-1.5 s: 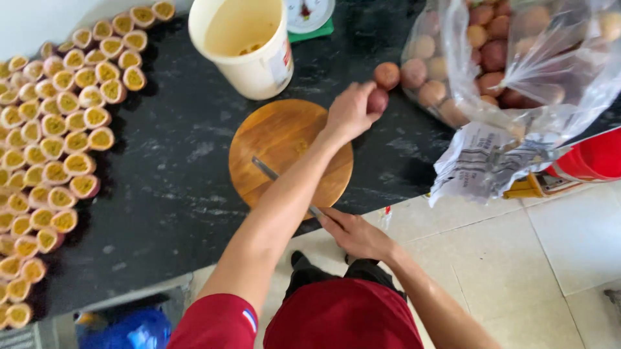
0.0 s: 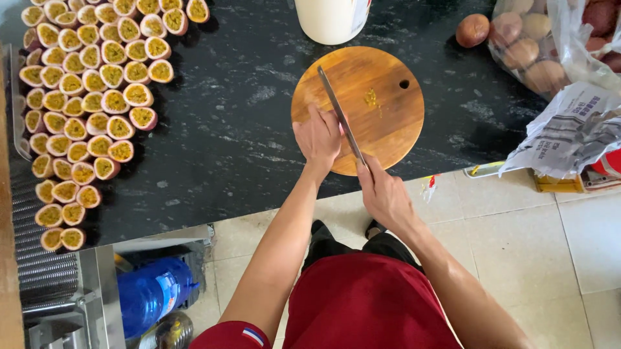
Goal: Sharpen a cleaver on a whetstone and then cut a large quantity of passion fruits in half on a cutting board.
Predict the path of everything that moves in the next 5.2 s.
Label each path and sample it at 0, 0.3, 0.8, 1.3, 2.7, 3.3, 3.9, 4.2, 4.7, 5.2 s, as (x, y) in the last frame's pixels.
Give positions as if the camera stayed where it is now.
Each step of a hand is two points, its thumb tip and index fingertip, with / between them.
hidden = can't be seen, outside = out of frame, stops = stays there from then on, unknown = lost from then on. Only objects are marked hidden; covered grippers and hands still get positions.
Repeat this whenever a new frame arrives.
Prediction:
steel knife with dark handle: (343, 121) (339, 113) (339, 128) (360, 143) (359, 133) (358, 133) (357, 136) (384, 151) (364, 125) (392, 125)
passion fruit half: hidden hidden hidden (318, 122) (317, 111) (321, 109) (319, 106) (294, 112) (148, 145) (139, 143)
left hand: (327, 111)/(326, 117) (327, 110)/(330, 117) (325, 110)/(322, 114) (301, 111)/(296, 107) (330, 128)/(313, 100) (335, 124)/(317, 96) (331, 121)/(313, 95) (310, 121)/(285, 101) (167, 148)/(134, 147) (234, 129)/(202, 117)
right hand: (362, 169)/(364, 156) (356, 158)/(358, 152) (355, 168)/(357, 165) (375, 181)/(375, 173) (383, 171)/(377, 172) (384, 178)/(386, 155) (385, 182)/(386, 157) (388, 177)/(387, 154) (387, 165)/(394, 149) (410, 168)/(415, 154)

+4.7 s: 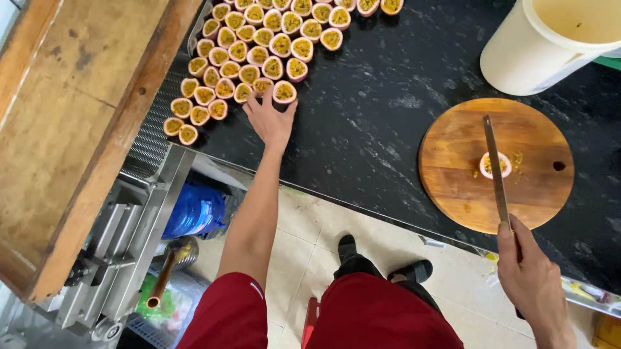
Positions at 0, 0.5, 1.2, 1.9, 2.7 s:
steel knife with dark handle: (498, 179) (530, 195) (473, 218) (510, 198) (514, 186)
passion fruit half: (495, 165) (495, 165) (452, 120) (271, 118) (242, 110)
left hand: (295, 103)/(273, 88) (369, 118)/(351, 93) (462, 139)/(451, 94) (285, 121)/(263, 110) (273, 115)/(237, 95)
right hand: (504, 230)/(514, 218) (530, 246)/(536, 235) (499, 261)/(480, 253) (521, 240)/(508, 250) (519, 229)/(507, 236)

